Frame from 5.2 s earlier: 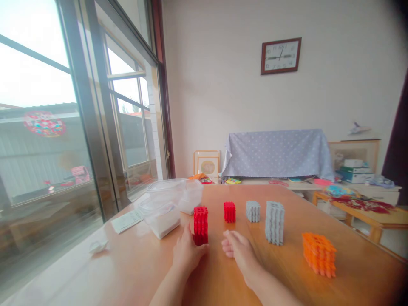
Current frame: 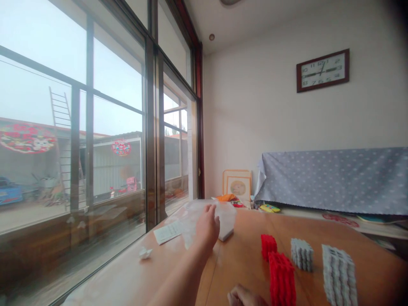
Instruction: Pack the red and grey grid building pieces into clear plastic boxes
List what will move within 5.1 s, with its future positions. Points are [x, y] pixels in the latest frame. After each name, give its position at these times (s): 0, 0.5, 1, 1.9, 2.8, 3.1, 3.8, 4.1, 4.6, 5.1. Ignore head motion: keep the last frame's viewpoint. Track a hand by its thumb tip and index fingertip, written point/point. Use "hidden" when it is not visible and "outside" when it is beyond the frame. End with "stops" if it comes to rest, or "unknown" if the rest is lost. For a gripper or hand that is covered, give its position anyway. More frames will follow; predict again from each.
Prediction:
clear plastic clamshell container: [200, 212] [196, 216] [209, 246] [180, 273] [174, 278] [175, 281] [170, 283] [169, 280] [172, 275] [173, 273]
left hand: [216, 218]/[216, 206] [210, 227]/[212, 220] [214, 290]/[219, 276] outside/[186, 287] outside/[175, 291] outside/[176, 296] outside/[153, 289] outside/[146, 292] outside/[155, 286] outside/[155, 285]

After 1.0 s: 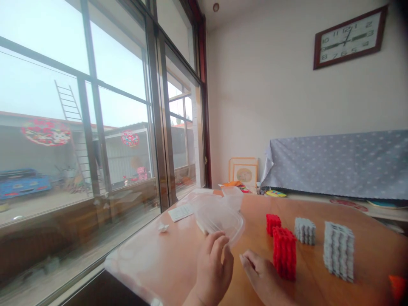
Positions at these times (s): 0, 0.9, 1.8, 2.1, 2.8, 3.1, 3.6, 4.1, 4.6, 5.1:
clear plastic clamshell container: [219, 218] [194, 241] [189, 244] [190, 247] [186, 247] [185, 245] [188, 242] [188, 241] stops
left hand: [224, 251]/[228, 241] [196, 270]/[200, 250] [192, 273]/[191, 254] [192, 275]/[192, 257] [189, 269]/[174, 251] [189, 268]/[169, 252] [190, 269]/[175, 249] stops
right hand: [242, 257]/[247, 272] [244, 262]/[250, 276] [196, 223]/[195, 206] [203, 222]/[199, 214] [200, 227]/[192, 220] [200, 243]/[189, 237] [201, 241]/[197, 235] [200, 231]/[199, 227] [200, 226]/[200, 216] [205, 221]/[205, 217]

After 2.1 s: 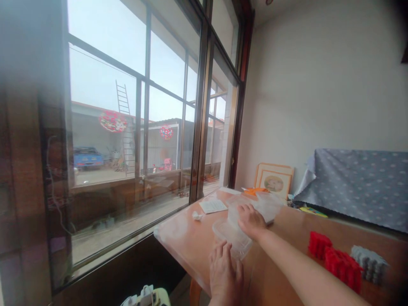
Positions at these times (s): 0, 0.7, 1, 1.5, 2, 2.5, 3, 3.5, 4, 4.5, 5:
clear plastic clamshell container: [231, 237] [231, 236] [229, 234] [231, 232] [231, 231] [232, 230] [232, 231] [232, 231] [229, 229] stops
left hand: [234, 263]/[233, 247] [232, 256]/[218, 236] [232, 255]/[214, 236] [232, 257]/[219, 235] [233, 256]/[218, 235] [233, 257]/[220, 235] [232, 257]/[220, 235] [233, 257]/[220, 235] [234, 257]/[217, 235] [230, 256]/[215, 234] [230, 255]/[215, 234]
right hand: [243, 218]/[238, 210] [245, 222]/[236, 214] [244, 236]/[233, 228] [245, 235]/[239, 229] [243, 226]/[241, 222] [242, 222]/[240, 212] [246, 218]/[243, 215] [245, 217]/[242, 217] [249, 232]/[243, 234] [253, 221]/[253, 226] [254, 219]/[253, 221]

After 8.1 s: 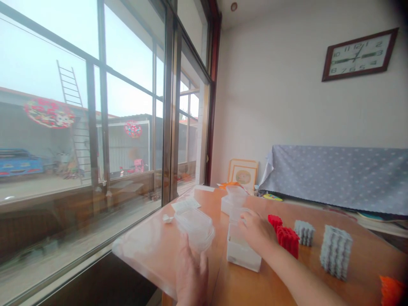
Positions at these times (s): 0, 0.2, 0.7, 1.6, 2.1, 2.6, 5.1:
clear hinged plastic box with label: [244, 244] [244, 243] [243, 244] [246, 241] [246, 241] [245, 237] [236, 208]
left hand: [200, 252]/[186, 236] [200, 253]/[185, 236] [200, 253]/[185, 235] [204, 255]/[192, 238] [231, 256]/[226, 238] [239, 252]/[239, 242] [231, 227]/[229, 220]
right hand: [242, 222]/[242, 222] [241, 221]/[240, 221] [238, 227]/[239, 226] [316, 232]/[310, 237] [312, 232]/[303, 236] [307, 237]/[289, 238] unknown

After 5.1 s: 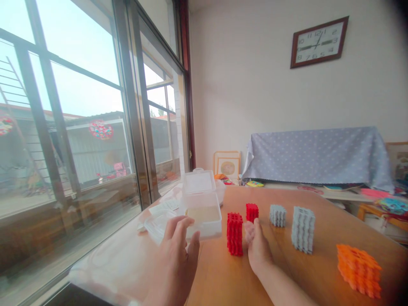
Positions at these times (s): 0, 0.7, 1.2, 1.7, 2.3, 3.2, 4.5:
clear hinged plastic box with label: [202, 210] [285, 241] [272, 246] [267, 240] [263, 242] stops
left hand: [194, 234]/[193, 225] [273, 271]/[279, 262] [266, 272]/[269, 263] [265, 264]/[265, 252] [234, 250]/[232, 238] [221, 246]/[218, 235] [237, 256]/[234, 234]

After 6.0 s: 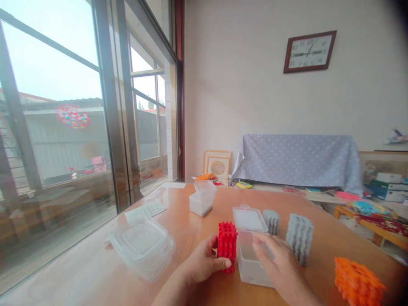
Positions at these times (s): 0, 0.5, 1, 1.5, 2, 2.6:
left hand: [233, 267]/[231, 244] [229, 262]/[230, 239] [227, 260]/[229, 235] [229, 258]/[229, 234] [225, 251]/[228, 235] [226, 250]/[227, 233]
right hand: [257, 247]/[253, 239] [253, 246]/[250, 231] [235, 247]/[225, 217] [231, 248]/[223, 221] [231, 242]/[225, 223] [233, 238]/[228, 219]

